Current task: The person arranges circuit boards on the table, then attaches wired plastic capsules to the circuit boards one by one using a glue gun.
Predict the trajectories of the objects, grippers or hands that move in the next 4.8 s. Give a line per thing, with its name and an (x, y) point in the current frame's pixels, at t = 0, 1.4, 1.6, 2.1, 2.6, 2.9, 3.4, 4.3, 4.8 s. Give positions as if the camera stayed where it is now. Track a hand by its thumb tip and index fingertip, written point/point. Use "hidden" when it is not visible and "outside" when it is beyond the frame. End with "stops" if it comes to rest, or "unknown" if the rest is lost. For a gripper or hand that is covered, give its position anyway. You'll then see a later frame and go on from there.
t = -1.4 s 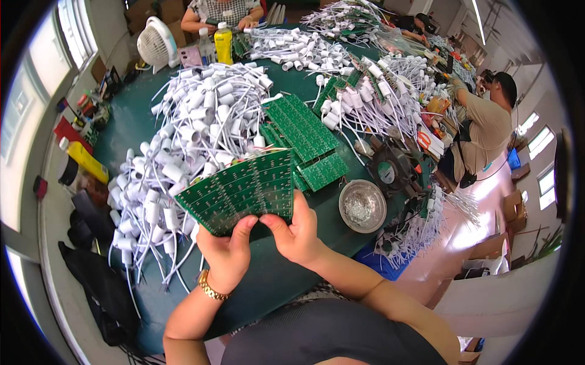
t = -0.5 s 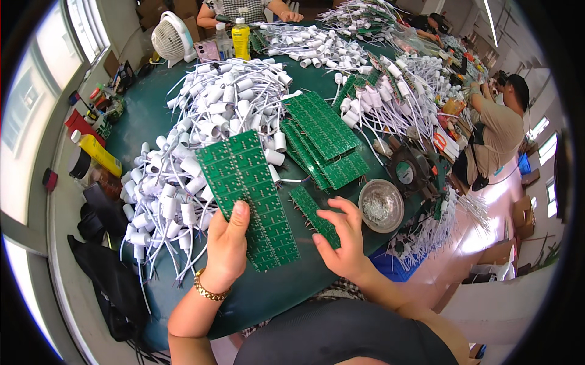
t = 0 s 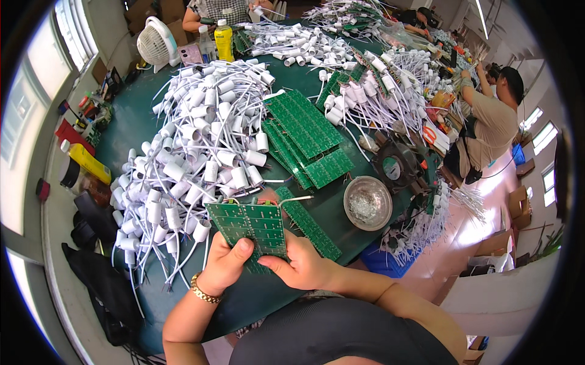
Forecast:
green circuit board panel: (249, 230) (258, 257) (261, 231) (277, 232) stops
green circuit board strip: hidden (289, 229) (297, 235) (305, 232) stops
green circuit board panel: (303, 123) (298, 124) (297, 123) (265, 154) (235, 182) (227, 194) (144, 196) (244, 233) (253, 223)
green circuit board strip: hidden hidden hidden hidden hidden (263, 200) (251, 236) hidden hidden
left hand: (246, 240)/(247, 199) (306, 279)/(307, 247) (306, 243)/(300, 216) (254, 192)/(254, 165) (247, 200)/(239, 191) (244, 200)/(232, 193) (139, 202)/(142, 179) (243, 237)/(236, 217) (227, 241)/(229, 219)
right hand: (259, 260)/(256, 235) (284, 144)/(305, 110) (285, 146)/(302, 112) (272, 219)/(304, 142) (259, 219)/(255, 198) (249, 213)/(254, 198) (261, 269)/(261, 232) (241, 251)/(250, 212) (253, 252)/(250, 217)

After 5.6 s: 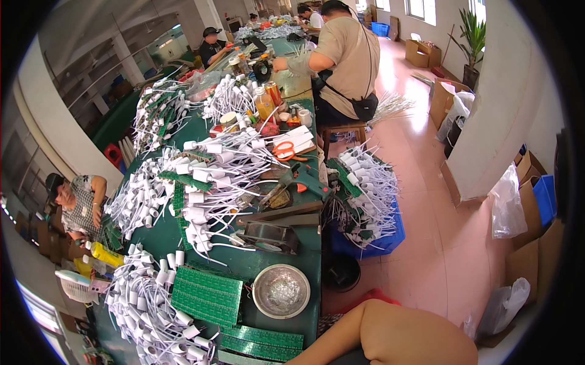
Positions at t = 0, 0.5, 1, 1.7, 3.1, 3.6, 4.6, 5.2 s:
green circuit board panel: hidden hidden outside outside outside outside (249, 361) (248, 364)
short green circuit board piece: hidden hidden hidden outside outside outside (267, 357) (248, 351)
left hand: outside outside outside outside outside outside outside outside/(253, 354)
right hand: outside outside outside outside outside outside (267, 363)/(262, 360) (247, 356)/(246, 354)

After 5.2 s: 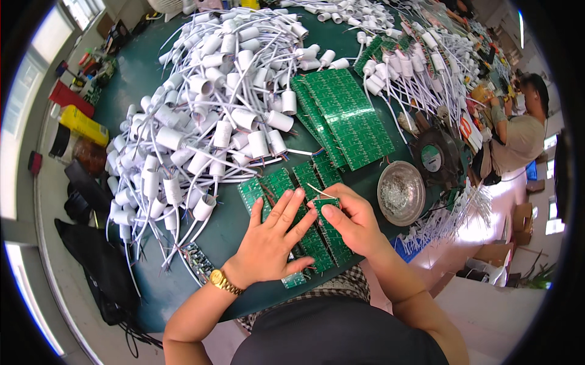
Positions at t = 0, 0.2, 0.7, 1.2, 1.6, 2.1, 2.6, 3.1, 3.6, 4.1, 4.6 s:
green circuit board panel: (297, 214) (298, 227) (298, 227) (298, 227) (298, 227) (298, 227) (298, 227) (298, 227) (298, 227) hidden hidden
green circuit board strip: (265, 224) (278, 219) (280, 231) (255, 224) (262, 242) (262, 242) (262, 242) (264, 238) (266, 250) hidden hidden
short green circuit board piece: (327, 206) (323, 207) (340, 215) (322, 226) (342, 254) (341, 245) (308, 191) hidden hidden hidden hidden
short green circuit board piece: (198, 263) (198, 263) (198, 263) (198, 263) (204, 259) (183, 259) (291, 190) hidden hidden hidden hidden
green circuit board panel: (350, 119) (350, 119) (350, 119) (350, 119) (350, 119) (350, 119) (350, 119) (346, 108) (362, 103) (290, 140) (286, 201)
left hand: (311, 262)/(315, 211) (287, 254)/(297, 213) (258, 261)/(241, 220) (287, 252)/(249, 210) (220, 254)/(186, 237) (172, 241)/(180, 230) (277, 195)/(277, 168) (317, 244)/(332, 196) (326, 140)/(315, 112) (272, 159)/(282, 115) (279, 213)/(259, 180)
right hand: (323, 210)/(315, 206) (318, 210)/(311, 205) (333, 218)/(327, 206) (321, 220)/(318, 196) (337, 222)/(323, 222) (324, 220)/(317, 214) (309, 187)/(304, 173) (346, 143)/(365, 108) (348, 157)/(380, 101) (337, 182)/(345, 128) (296, 218)/(306, 192)

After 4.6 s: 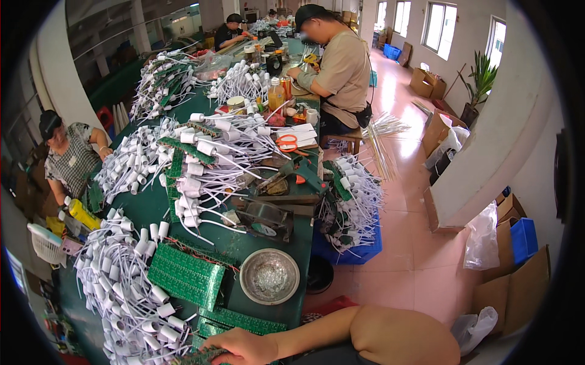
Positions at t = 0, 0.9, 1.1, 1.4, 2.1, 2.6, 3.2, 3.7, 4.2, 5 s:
green circuit board panel: (201, 357) outside outside outside outside outside outside outside outside outside
green circuit board strip: hidden hidden hidden hidden hidden hidden hidden (212, 349) (234, 347) (234, 347)
left hand: outside/(179, 359) outside outside outside outside outside outside outside outside/(200, 360) (195, 325)/(173, 301)
right hand: (213, 361)/(201, 347) outside outside/(203, 361) outside/(212, 356) outside outside outside (220, 354)/(205, 340) (197, 292)/(182, 255) (295, 187)/(296, 164)

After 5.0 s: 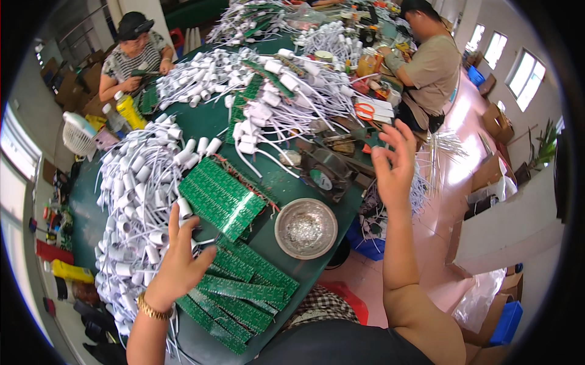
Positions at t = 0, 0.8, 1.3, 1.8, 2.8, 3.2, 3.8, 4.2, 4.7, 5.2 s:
green circuit board panel: (210, 324) (210, 324) (210, 324) (210, 324) (204, 315) (209, 304) (218, 314) stops
green circuit board strip: hidden (202, 168) (151, 228) (234, 261) (237, 252) stops
teal and orange soldering gun: (373, 143) (395, 147) (431, 175) (415, 178) (326, 244) (297, 261) (296, 292) (267, 296) (245, 292) (230, 296)
white wired plastic capsule: hidden hidden hidden hidden (170, 310) (170, 310) (165, 305) (153, 300) (166, 307) (170, 309)
left hand: (210, 251)/(198, 219) (173, 141)/(174, 132) (146, 210)/(178, 196) (298, 292)/(308, 271) (243, 336)/(238, 314) (251, 312)/(243, 293) (185, 304)/(179, 302) (169, 296)/(163, 295) (181, 304)/(176, 302) (179, 302)/(176, 302)
right hand: (372, 152)/(381, 131) (388, 163)/(394, 162) (414, 189)/(415, 179) (404, 190)/(403, 179) (323, 260)/(310, 238) (301, 277)/(286, 254) (298, 315)/(284, 292) (276, 319)/(258, 297) (255, 313)/(242, 292) (244, 324)/(234, 301)

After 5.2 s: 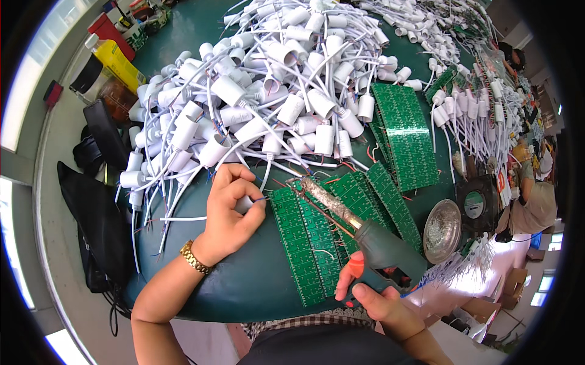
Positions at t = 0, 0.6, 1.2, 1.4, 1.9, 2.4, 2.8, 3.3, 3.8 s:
teal and orange soldering gun: (388, 257) (372, 264) (373, 263) (371, 267) (370, 267) (387, 246) (386, 241) (396, 239) (373, 263)
right hand: (352, 292)/(351, 254) (340, 292)/(337, 271) (338, 287)/(336, 282) (338, 289)/(337, 285) (336, 289)/(336, 282) (357, 281)/(351, 252) (355, 275)/(352, 241) (363, 274)/(361, 242) (338, 293)/(335, 265)

